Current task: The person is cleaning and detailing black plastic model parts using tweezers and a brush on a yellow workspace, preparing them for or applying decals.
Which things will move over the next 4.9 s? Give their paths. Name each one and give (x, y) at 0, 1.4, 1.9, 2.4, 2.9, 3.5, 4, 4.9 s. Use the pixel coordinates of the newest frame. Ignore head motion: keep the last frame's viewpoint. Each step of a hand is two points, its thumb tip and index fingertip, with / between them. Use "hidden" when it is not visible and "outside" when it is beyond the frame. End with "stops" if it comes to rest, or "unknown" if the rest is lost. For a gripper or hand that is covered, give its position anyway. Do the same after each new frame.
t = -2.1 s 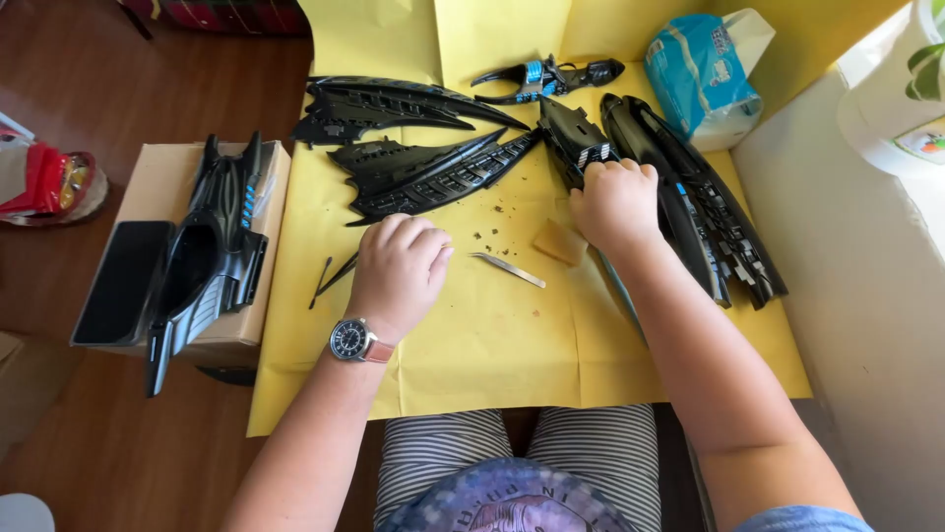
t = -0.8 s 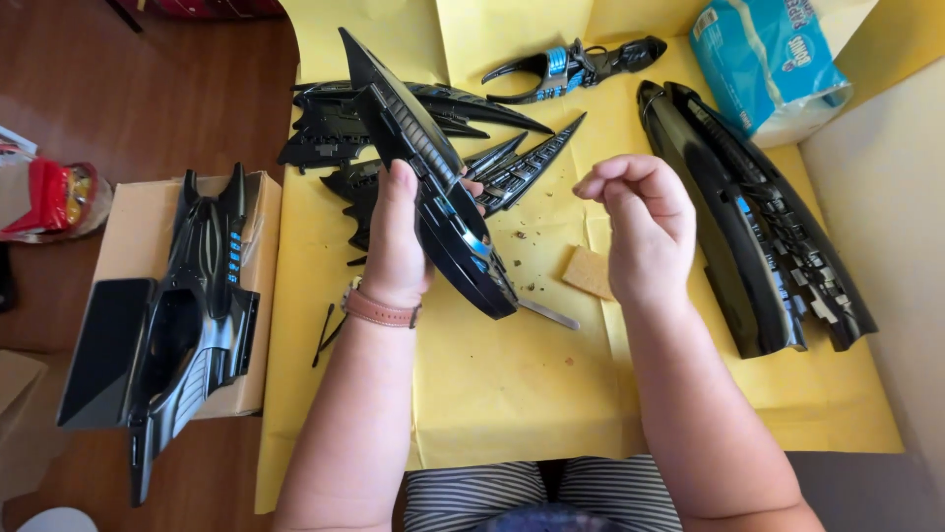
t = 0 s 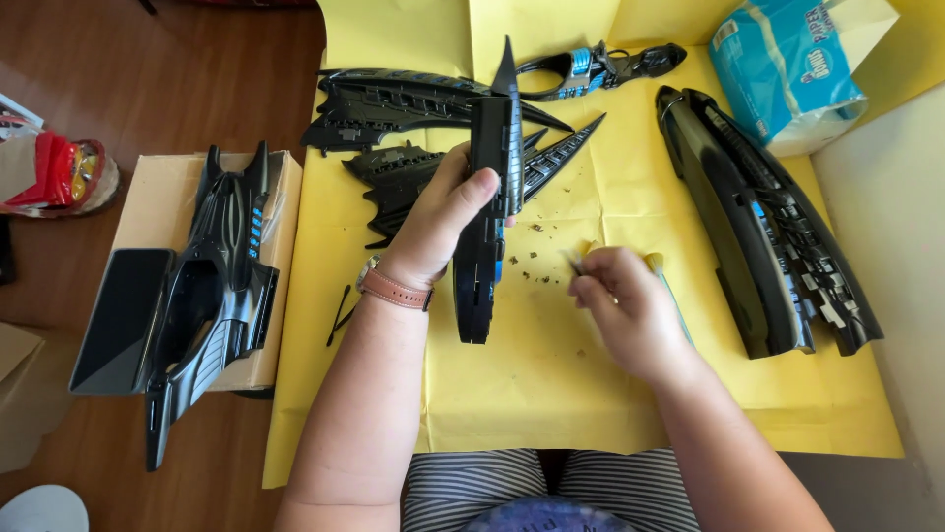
black model cockpit section with blue trim: (489, 199) (509, 218) stops
silver curved tweezers: (577, 267) (551, 259) stops
left hand: (496, 174)/(505, 153) (529, 190)/(513, 178) (530, 188)/(510, 172) stops
right hand: (582, 283)/(581, 270) (554, 264)/(561, 262) (551, 268)/(561, 263) (549, 267)/(560, 261) (548, 267)/(560, 262) (553, 265)/(563, 260) (549, 270)/(560, 267) (549, 271)/(560, 266)

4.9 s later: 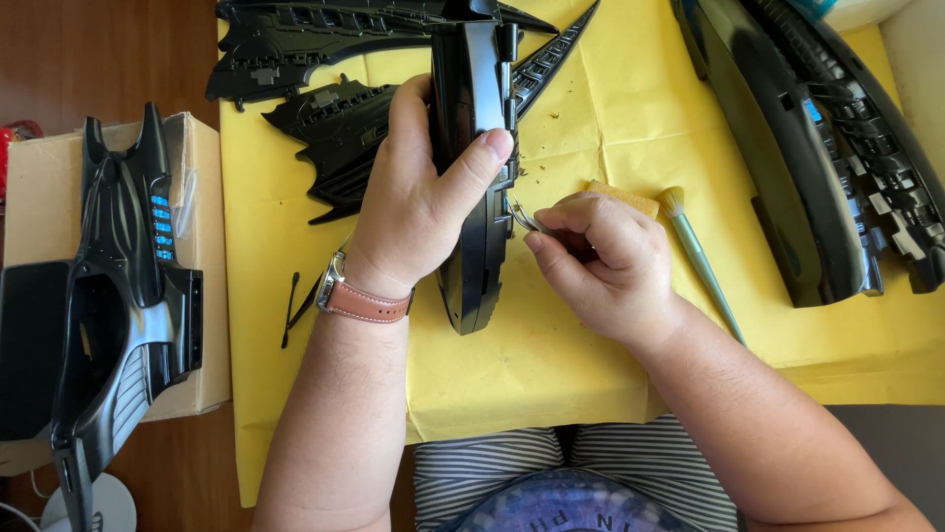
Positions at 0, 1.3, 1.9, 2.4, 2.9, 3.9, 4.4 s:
black model cockpit section with blue trim: (474, 167) (476, 164) (475, 164) (479, 167) (450, 151) (418, 122) (493, 51)
silver curved tweezers: (530, 223) (530, 224) (529, 223) (531, 221) (582, 196) (550, 220) (588, 188)
left hand: (498, 137)/(461, 103) (500, 139)/(470, 95) (498, 137)/(468, 93) (502, 141)/(472, 99) (423, 106)/(464, 89) (346, 141)/(421, 22) (498, 146)/(441, 5)
right hand: (535, 235)/(548, 227) (538, 238)/(548, 230) (535, 237)/(547, 227) (537, 234)/(549, 223) (589, 202)/(573, 192) (503, 243)/(487, 220) (540, 200)/(539, 159)

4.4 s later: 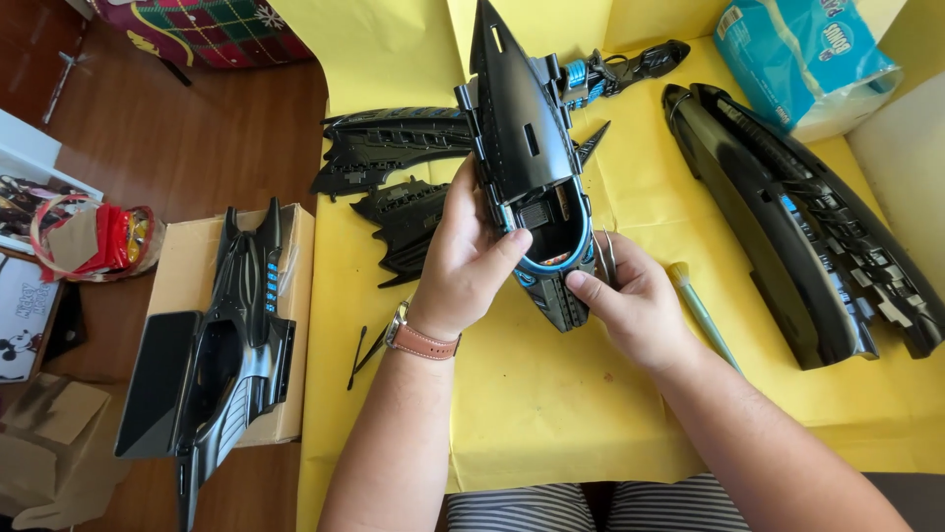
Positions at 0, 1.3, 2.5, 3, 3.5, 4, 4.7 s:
black model cockpit section with blue trim: (529, 166) (546, 157) (559, 146) (583, 151) (606, 153) (597, 158) (605, 156)
silver curved tweezers: (605, 263) (623, 258) (683, 230) (622, 245) (633, 251) stops
left hand: (532, 230)/(494, 140) (481, 201)/(506, 169) (561, 238)/(523, 167) (562, 257)/(530, 180) (574, 269)/(548, 187) stops
right hand: (565, 272)/(564, 241) (580, 264)/(590, 224) (663, 230)/(643, 227) (568, 237)/(565, 226) (590, 230)/(580, 235) stops

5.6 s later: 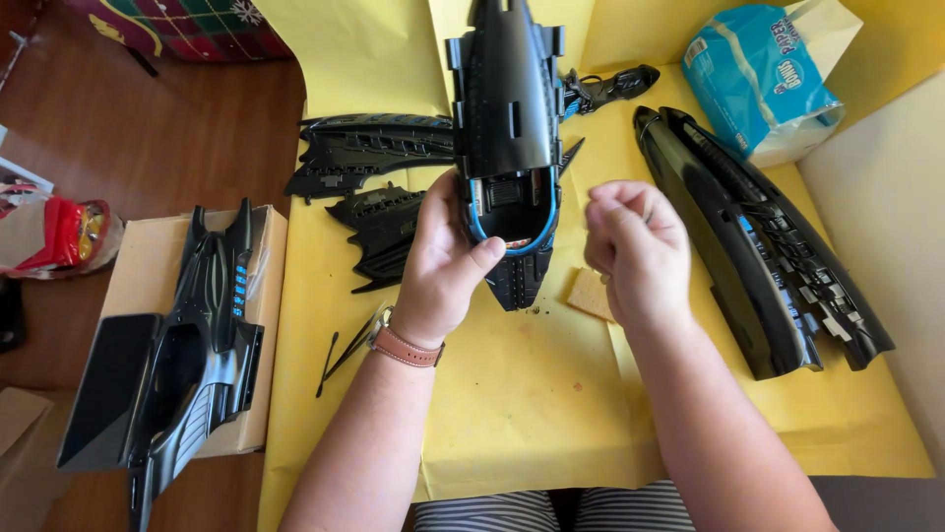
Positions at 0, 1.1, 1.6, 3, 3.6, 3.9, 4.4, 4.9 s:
black model cockpit section with blue trim: (508, 148) (486, 159) (492, 155) (467, 188) (454, 198) stops
left hand: (501, 236)/(472, 165) (463, 198)/(464, 179) (451, 204)/(449, 163) (433, 203)/(479, 175) (400, 196)/(459, 167) stops
right hand: (603, 204)/(598, 193) (541, 230)/(533, 217) (540, 237)/(540, 197) (544, 240)/(535, 211) (562, 218)/(550, 202) (582, 213)/(550, 202) (575, 218)/(545, 208) (565, 223)/(539, 215)

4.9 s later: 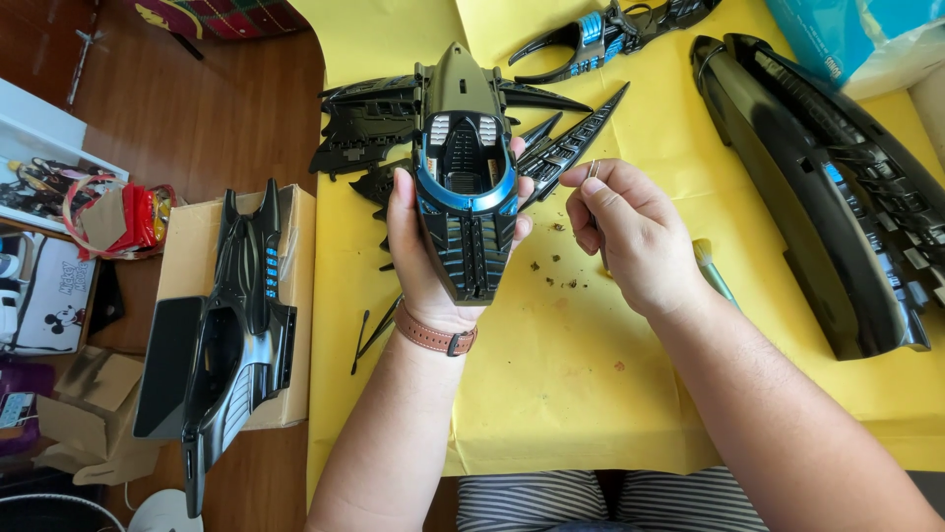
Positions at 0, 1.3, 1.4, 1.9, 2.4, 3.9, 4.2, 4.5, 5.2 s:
black model cockpit section with blue trim: (464, 167) (500, 154) (508, 153) (511, 135) (464, 135) (527, 134) (535, 136) (549, 141) (493, 134)
silver curved tweezers: (594, 199) (624, 175) (639, 178) (640, 192) (641, 202) hidden (615, 248) stops
green-handled brush: (716, 278) (716, 278) (716, 278) hidden hidden (574, 296) (659, 209) (708, 169) (528, 394)
left hand: (405, 171)/(470, 130) (424, 209)/(515, 146) (459, 225)/(516, 153) (545, 235)/(480, 131) (517, 216)/(442, 112) (552, 238)/(473, 120) (560, 255)/(475, 121) (569, 263)/(499, 127) (488, 194)/(466, 119)
right hand: (596, 190)/(566, 183) (605, 176)/(593, 180) (605, 178)/(601, 177) (606, 176)/(606, 155) (676, 190)/(682, 157) (531, 277)/(519, 267) (622, 137)/(618, 124) (649, 116)/(652, 87) (506, 368)/(509, 371)

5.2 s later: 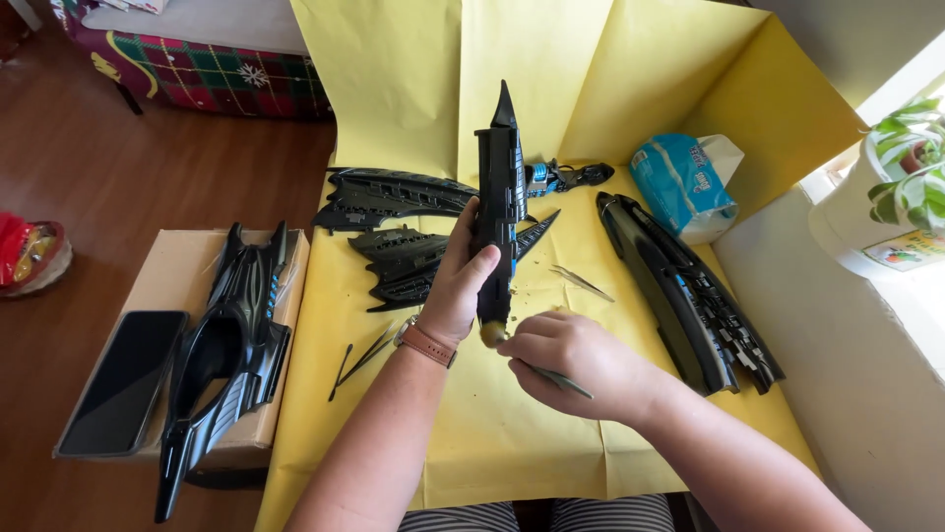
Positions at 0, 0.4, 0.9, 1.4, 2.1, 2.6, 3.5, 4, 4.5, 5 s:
black model cockpit section with blue trim: (499, 211) (487, 204) (478, 196) (477, 195) (467, 198) (483, 213) (482, 221) (481, 221) (496, 229) (512, 238)
green-handled brush: (537, 365) (563, 333) (554, 349) (557, 337) (581, 326) (564, 336) (588, 321) (589, 333) (592, 322) (585, 326)
left hand: (495, 247)/(476, 200) (500, 245)/(455, 191) (495, 240)/(450, 188) (493, 246)/(448, 190) (470, 242)/(452, 196) (458, 249)/(484, 225) (470, 258)/(497, 228) (458, 258)/(502, 228) (473, 262)/(510, 228) (487, 277)/(515, 248)
right hand: (512, 358)/(515, 360) (531, 327)/(534, 314) (526, 338)/(523, 327) (522, 324)/(523, 317) (558, 324)/(560, 312) (544, 330)/(543, 330) (562, 317)/(560, 308) (559, 330)/(554, 322) (571, 316)/(570, 305) (557, 320)/(557, 311)

